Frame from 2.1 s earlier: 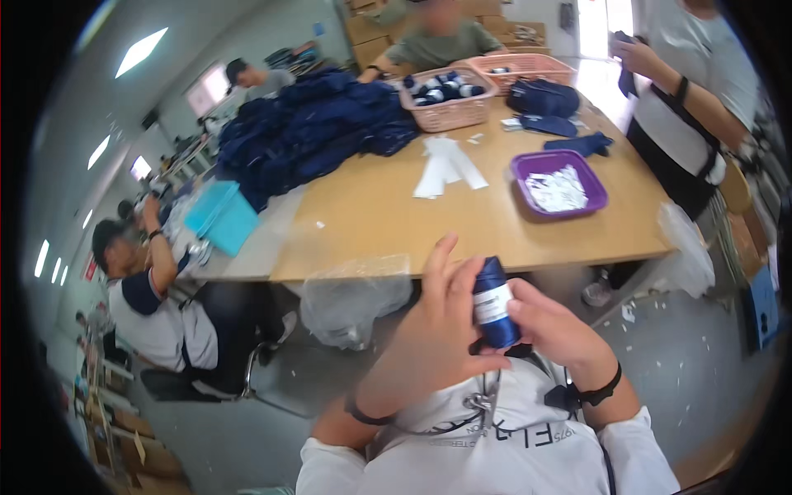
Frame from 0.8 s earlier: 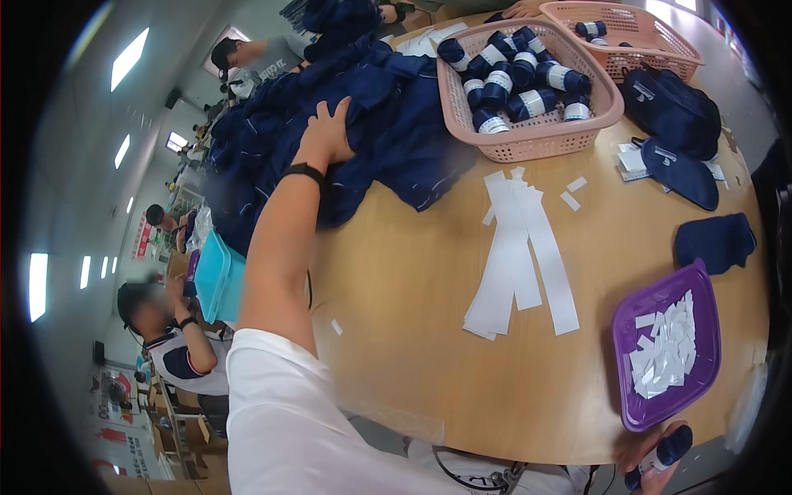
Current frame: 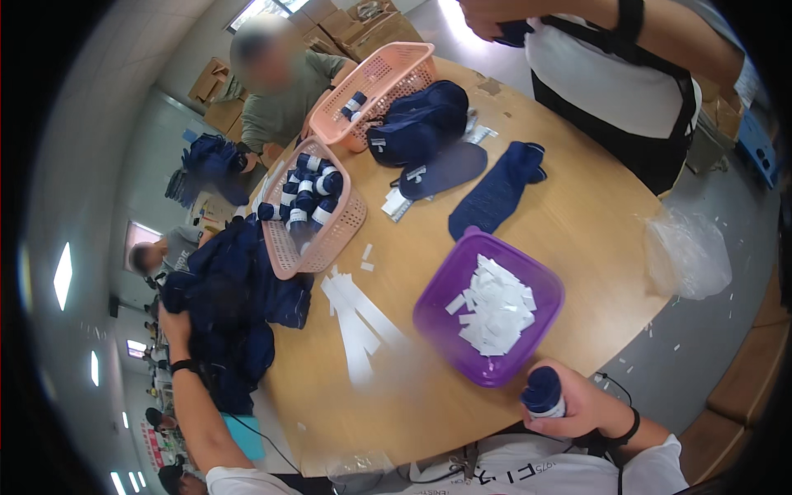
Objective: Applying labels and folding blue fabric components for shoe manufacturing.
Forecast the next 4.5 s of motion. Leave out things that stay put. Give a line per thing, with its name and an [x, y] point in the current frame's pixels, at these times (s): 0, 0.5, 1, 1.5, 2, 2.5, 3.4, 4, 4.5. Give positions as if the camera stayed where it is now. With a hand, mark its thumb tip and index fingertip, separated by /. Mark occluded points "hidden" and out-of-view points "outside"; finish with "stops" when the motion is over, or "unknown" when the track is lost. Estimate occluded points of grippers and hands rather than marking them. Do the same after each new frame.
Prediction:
rolled navy bundle with white label: [543, 394] [527, 376] [537, 386] [480, 446] [402, 470] [402, 456] hidden hidden hidden
large bunch of navy socks: [210, 309] [238, 62] [452, 151] [429, 173] stops
flat stack of navy socks: hidden hidden hidden hidden hidden hidden hidden [225, 281] [300, 359]
left hand: [177, 310]/[164, 298] [143, 85]/[145, 70] [454, 163]/[449, 94] outside/[386, 479] outside/[368, 448] [399, 466]/[385, 448] [270, 315]/[268, 292] [224, 278]/[225, 282] [290, 355]/[286, 337]
right hand: [528, 430]/[524, 389] [508, 422]/[495, 375] [523, 409]/[514, 363] [473, 472]/[458, 433] [397, 459]/[396, 462] [399, 471]/[400, 450] [446, 436]/[427, 436] [452, 425]/[438, 433] [460, 420]/[444, 428]

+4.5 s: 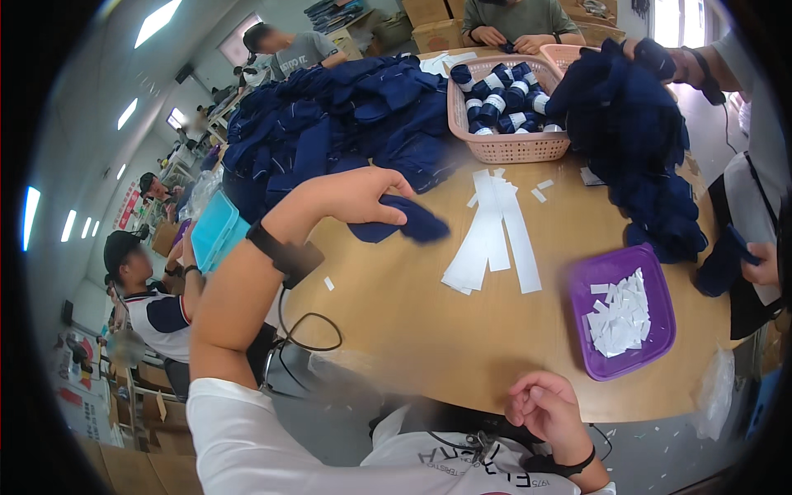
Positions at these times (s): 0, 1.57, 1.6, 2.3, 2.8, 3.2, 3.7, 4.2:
small bunch of navy socks: hidden hidden hidden [602, 214] [593, 193] [542, 230] stops
flat stack of navy socks: [398, 219] [438, 319] [440, 317] [423, 329] stops
purple tub of paper scraps: [621, 311] [621, 311] [621, 311] [621, 311] [621, 311] [621, 311] [615, 343] [606, 345]
left hand: [401, 208]/[407, 188] [421, 297]/[423, 239] [427, 303]/[430, 248] [590, 221]/[601, 148] [581, 217]/[597, 194] [665, 150]/[667, 132] [641, 108]/[635, 88] [463, 69]/[458, 69]
right hand: [534, 391]/[513, 390] [521, 359]/[506, 357] [521, 359]/[506, 357] [675, 380]/[675, 371] [673, 379]/[672, 373] [665, 383]/[664, 377] [621, 401]/[647, 362] [647, 393]/[663, 365]

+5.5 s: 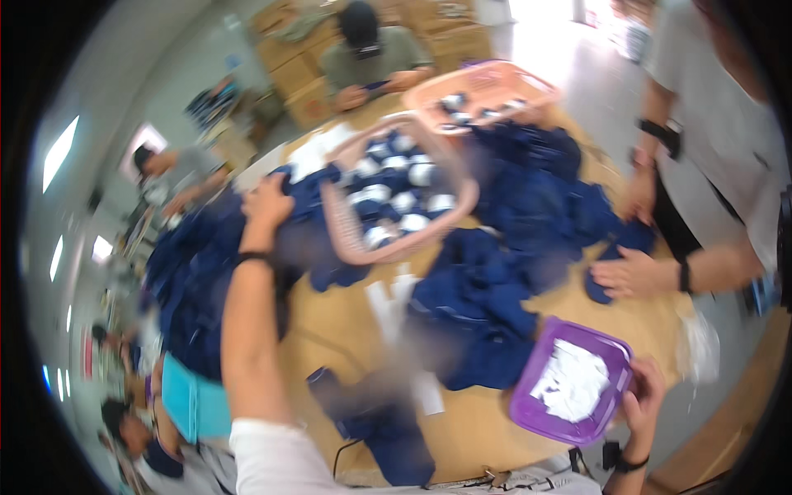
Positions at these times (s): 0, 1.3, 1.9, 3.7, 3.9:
flat stack of navy socks: [384, 427] [384, 427] [384, 427] [407, 415] [411, 417]
purple tub of paper scraps: [573, 381] [566, 385] [614, 343] [583, 384] [583, 384]
stack of navy eye masks: [538, 148] [513, 76] [232, 356] [291, 376] [291, 376]
left hand: [290, 190]/[287, 175] [543, 74]/[522, 71] [247, 377]/[218, 358] outside outside
right hand: [626, 396]/[632, 366] [608, 396]/[621, 365] [661, 342]/[658, 323] [458, 464]/[442, 447] [458, 465]/[439, 449]

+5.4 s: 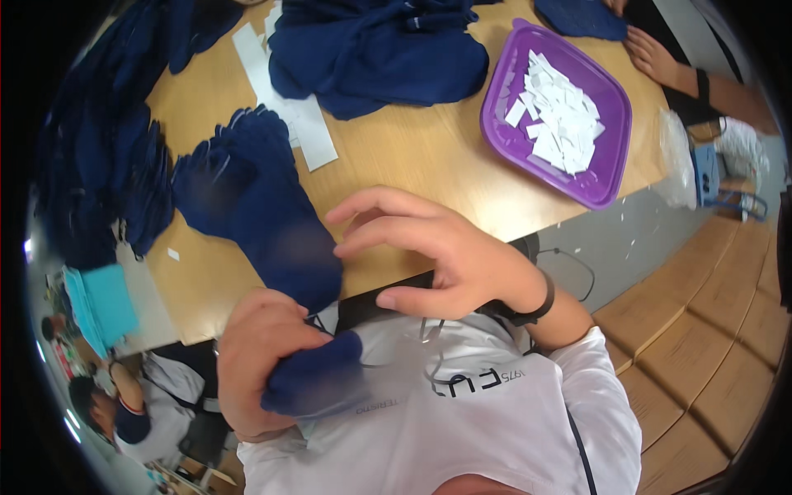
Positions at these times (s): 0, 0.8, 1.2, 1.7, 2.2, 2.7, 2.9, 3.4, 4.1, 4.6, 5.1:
navy sock: [312, 375] [412, 325] [425, 373] [418, 190] [408, 201] stops
navy sock: hidden hidden hidden hidden [276, 226] [280, 231] [236, 206] [510, 438] [414, 223] [405, 195] [405, 200]
left hand: [344, 368]/[323, 334] [383, 351]/[377, 314] [334, 381]/[326, 355] [402, 182]/[395, 145] [320, 288]/[299, 257] [281, 275]/[282, 248] [199, 246]/[198, 215] [436, 489]/[452, 479] [347, 125]/[351, 114] [345, 112]/[368, 103] [347, 109]/[358, 96]
right hand: [392, 297]/[351, 248] [429, 328]/[395, 308] [519, 354]/[505, 313] [494, 331]/[506, 284] [489, 304]/[500, 232] [481, 325]/[469, 284] [474, 314]/[461, 282] [610, 352]/[469, 266] [464, 265]/[462, 243] [443, 253]/[421, 242] [441, 269]/[417, 247]

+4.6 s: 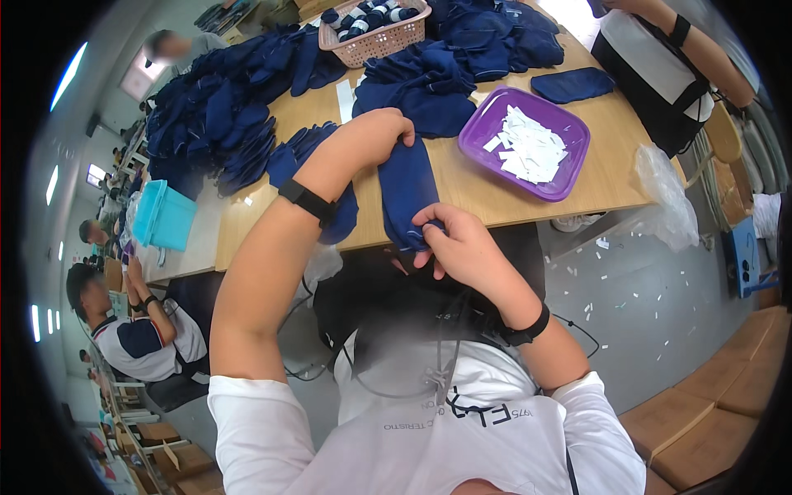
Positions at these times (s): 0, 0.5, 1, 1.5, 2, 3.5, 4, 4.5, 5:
navy eye mask with black strap: hidden hidden hidden hidden hidden [266, 151] [247, 194] [402, 276] [511, 203]
left hand: [389, 145]/[405, 142] [392, 144]/[400, 137] [392, 138]/[400, 131] [420, 169]/[411, 143] [419, 168]/[420, 141] [259, 150]/[260, 142] [250, 140]/[234, 148] [393, 315]/[374, 271] [234, 317]/[275, 299]
right hand: [427, 232]/[416, 228] [423, 245]/[412, 232] [427, 267]/[421, 225] [421, 241]/[413, 221] [421, 239]/[410, 229] [518, 272]/[507, 273] [523, 273]/[516, 265] [446, 254]/[398, 251] [558, 154]/[536, 142]

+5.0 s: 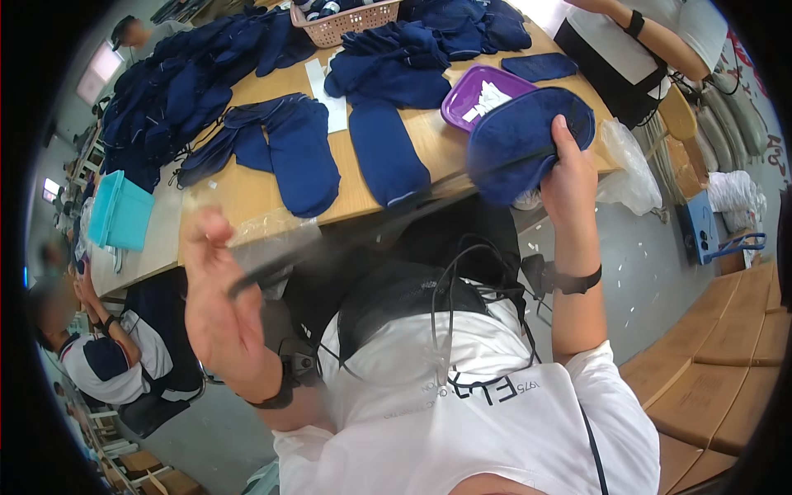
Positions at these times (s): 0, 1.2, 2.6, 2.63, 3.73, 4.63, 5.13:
navy sock: [387, 153] [387, 153] [366, 151] [366, 150] [372, 144] [399, 150] [399, 150]
navy sock: [387, 153] [387, 153] [366, 151] [366, 151] [372, 144] [399, 150] [399, 150]
navy eye mask with black strap: [528, 142] [428, 185] [450, 170] [448, 171] [463, 167] [434, 141] [406, 140]
left hand: [228, 277]/[278, 252] [428, 230]/[435, 215] [369, 118]/[353, 108] [368, 116]/[353, 109] [370, 130]/[357, 101] [400, 128]/[393, 100] [365, 167]/[366, 133]
right hand: [548, 115]/[523, 107] [459, 168]/[420, 182] [499, 142]/[461, 152] [498, 142]/[461, 152] [501, 141]/[466, 147] [474, 140]/[435, 142] [441, 218]/[441, 184]

